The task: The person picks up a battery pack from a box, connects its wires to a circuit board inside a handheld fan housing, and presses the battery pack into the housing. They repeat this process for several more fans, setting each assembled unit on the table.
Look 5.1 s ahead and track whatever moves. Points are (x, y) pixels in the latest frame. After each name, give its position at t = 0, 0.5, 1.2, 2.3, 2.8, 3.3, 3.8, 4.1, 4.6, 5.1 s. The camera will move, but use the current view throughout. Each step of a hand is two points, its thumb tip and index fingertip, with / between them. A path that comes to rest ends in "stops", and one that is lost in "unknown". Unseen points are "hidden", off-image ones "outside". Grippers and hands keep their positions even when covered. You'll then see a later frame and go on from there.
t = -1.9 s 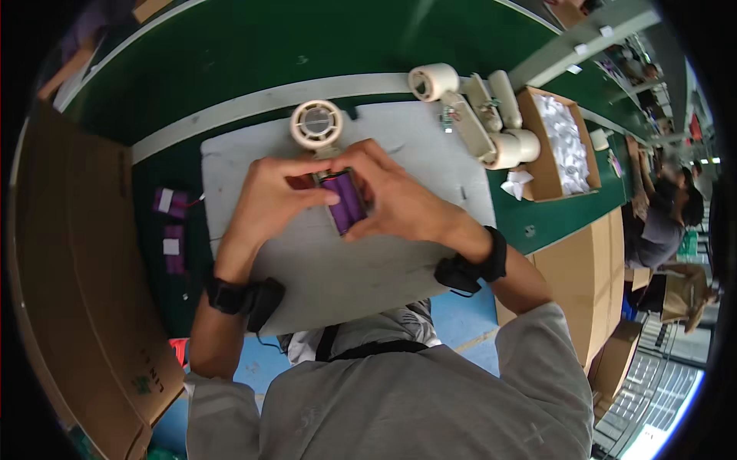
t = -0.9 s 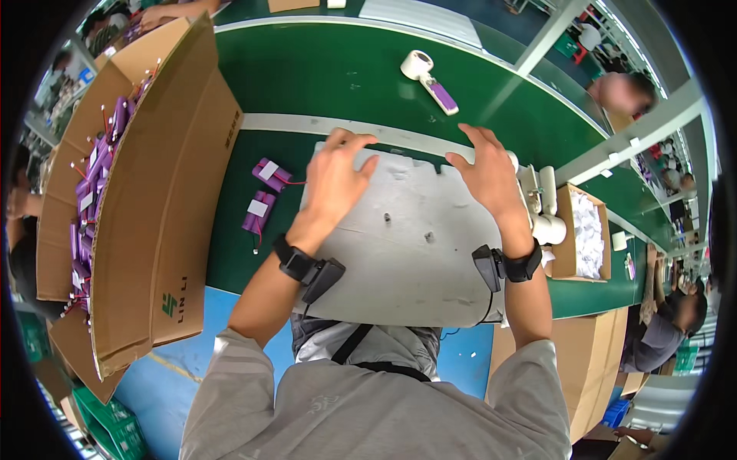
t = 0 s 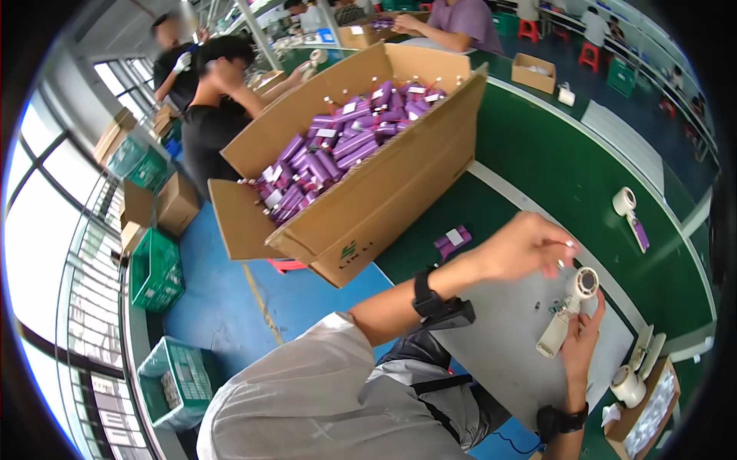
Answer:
cream handheld fan housing: (570, 308) (551, 328) (563, 308) (562, 310) (564, 308) (565, 309) (564, 311) stops
purple battery pack: (534, 261) (600, 328) (575, 325) (576, 326) (572, 336) (574, 335) (574, 335) (576, 329) stops
left hand: (567, 253)/(572, 253) (610, 315)/(615, 306) (551, 319)/(558, 300) (546, 307)/(554, 304) (548, 315)/(558, 311) (548, 315)/(561, 307) (548, 311)/(566, 299) (551, 307)/(573, 298) (553, 310)/(564, 303) (550, 310)/(563, 305)
right hand: (574, 317)/(597, 288) (588, 320)/(600, 307) (560, 317)/(573, 310) (583, 311)/(575, 311) (555, 323)/(557, 321) (557, 322)/(559, 317) (557, 321)/(559, 320) (563, 313)/(572, 303) stops

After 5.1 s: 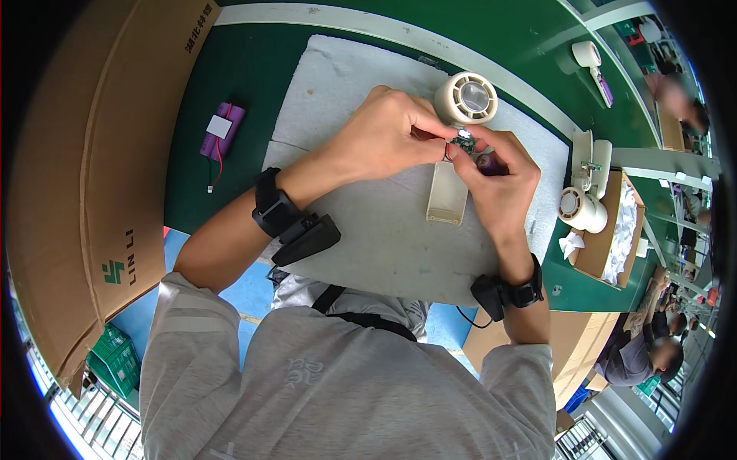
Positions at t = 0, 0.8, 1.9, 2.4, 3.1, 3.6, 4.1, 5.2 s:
cream handheld fan housing: (457, 147) (459, 145) (459, 145) (450, 128) (448, 128) (437, 122) (434, 119) (448, 126)
purple battery pack: (491, 164) (496, 176) (493, 176) (492, 171) (478, 164) (466, 158) (463, 152) (484, 195)
left hand: (434, 149)/(453, 136) (434, 157)/(458, 141) (430, 151)/(464, 146) (435, 142)/(464, 125) (435, 141)/(455, 126) (418, 134)/(441, 118) (414, 129)/(436, 115) (435, 136)/(453, 120)
right hand: (453, 150)/(465, 128) (466, 161)/(471, 144) (463, 162)/(475, 145) (482, 186)/(486, 138) (491, 174)/(495, 166) (485, 177)/(486, 171) (478, 170)/(485, 163) (472, 195)/(466, 140)

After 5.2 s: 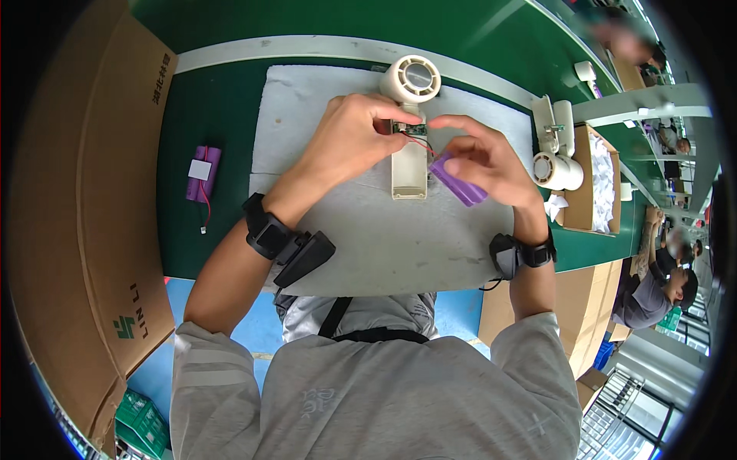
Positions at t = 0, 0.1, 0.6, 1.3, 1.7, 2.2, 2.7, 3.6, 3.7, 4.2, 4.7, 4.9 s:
purple battery pack: (458, 181) (454, 180) (457, 178) (415, 176) (414, 169) stops
left hand: (400, 138)/(413, 119) (399, 141)/(411, 120) (409, 144)/(417, 122) (402, 139)/(413, 127) (409, 136)/(421, 123) (409, 137)/(423, 122) (408, 139)/(420, 126) (408, 145)/(421, 127) (412, 152)/(422, 126) (416, 166)/(424, 129) stops
right hand: (446, 184)/(429, 135) (453, 189)/(428, 133) (459, 224)/(443, 134) (420, 217)/(417, 167) (424, 208)/(420, 170) (425, 211)/(426, 169) (427, 207)/(436, 166) (428, 201)/(449, 173) (429, 200)/(450, 170) (423, 198)/(437, 151) (425, 201)/(421, 129) (425, 200)/(422, 132)

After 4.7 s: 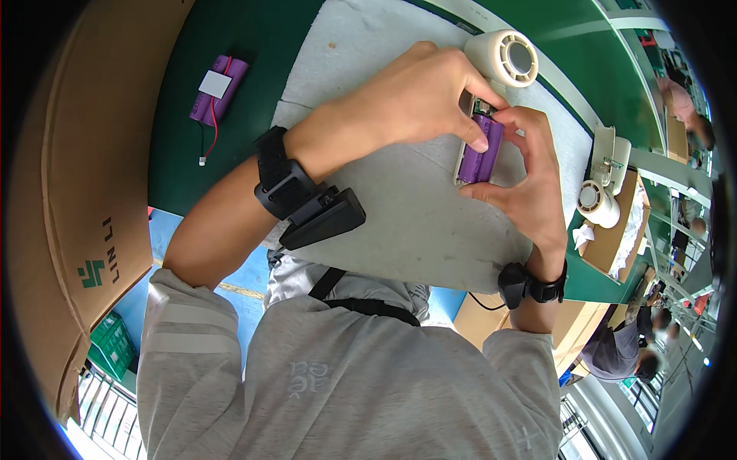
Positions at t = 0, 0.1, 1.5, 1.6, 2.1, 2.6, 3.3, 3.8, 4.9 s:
cream handheld fan housing: (488, 101) (492, 102) (621, 33) stops
purple battery pack: (479, 149) (481, 153) (622, 47) stops
cream handheld fan housing: (601, 175) (601, 175) (591, 166) (600, 148) (480, 129) (503, 147) (491, 122) (489, 126) (497, 127)
purple battery pack: (218, 90) (218, 90) (234, 75) (209, 90) (404, 115) (563, 159) (524, 159) (507, 170) (535, 175)
left hand: (476, 147)/(492, 111) (473, 149)/(489, 111) (238, 89)/(241, 44) (235, 78)/(233, 42) (383, 47)/(398, 46) (491, 151)/(536, 112) (459, 146)/(468, 126) (453, 133)/(475, 140) (489, 137)/(486, 134)
right hand: (468, 190)/(494, 113) (468, 188)/(493, 117) (601, 141)/(606, 132) (608, 142)/(605, 123) (454, 180)/(438, 172) (567, 124)/(549, 113) (479, 148)/(491, 133) (470, 157)/(481, 147) (495, 146)/(498, 134)

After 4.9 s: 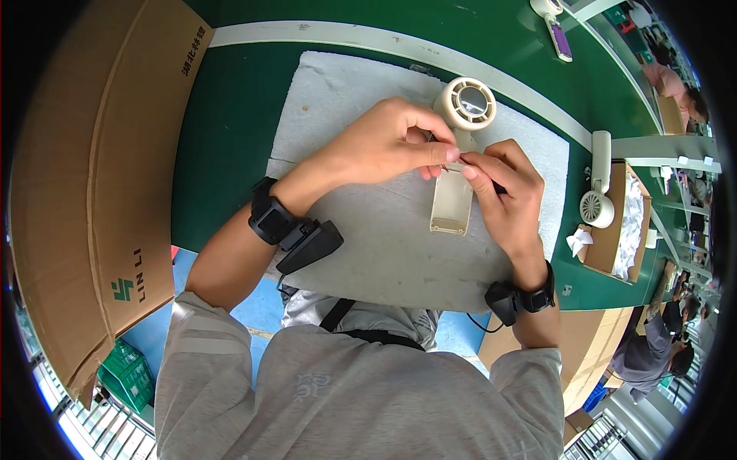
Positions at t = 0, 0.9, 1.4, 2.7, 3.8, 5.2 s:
left hand: (452, 161)/(451, 158) (435, 165)/(456, 140) (439, 168)/(454, 141) (442, 159)/(457, 143) (441, 168)/(460, 147) (441, 161)/(466, 145)
right hand: (463, 168)/(464, 156) (457, 172)/(455, 158) (462, 171)/(460, 156) (461, 162)/(473, 133) (467, 169)/(472, 151) (491, 182)/(503, 153)

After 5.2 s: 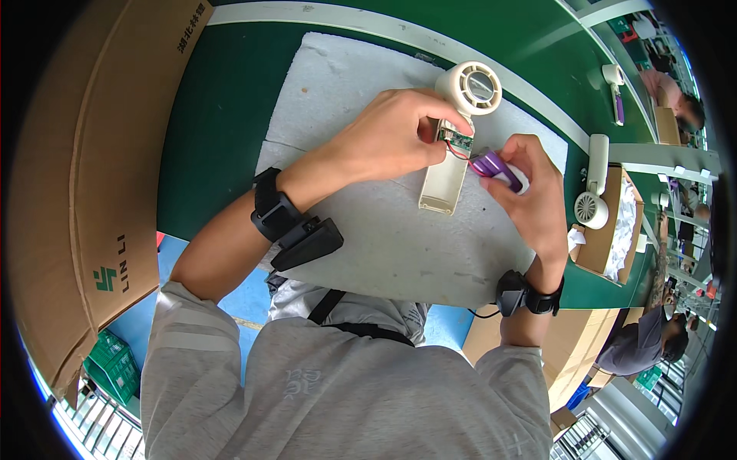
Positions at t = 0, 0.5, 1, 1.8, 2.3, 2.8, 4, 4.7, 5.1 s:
purple battery pack: (496, 170) (483, 165) (486, 165) (491, 167) (492, 165) (482, 213) (460, 186) stops
left hand: (441, 152)/(466, 137) (441, 148)/(464, 132) (444, 149)/(466, 134) (433, 144)/(458, 129) (444, 146)/(467, 129) (457, 155)/(471, 132) (457, 143)/(473, 134) stops
right hand: (489, 176)/(502, 147) (498, 177)/(501, 167) (500, 177)/(503, 169) (566, 180)/(573, 170) (481, 181)/(487, 135) (485, 242)/(474, 158) (456, 221)/(465, 162) (455, 222)/(462, 167) (459, 224)/(463, 171)

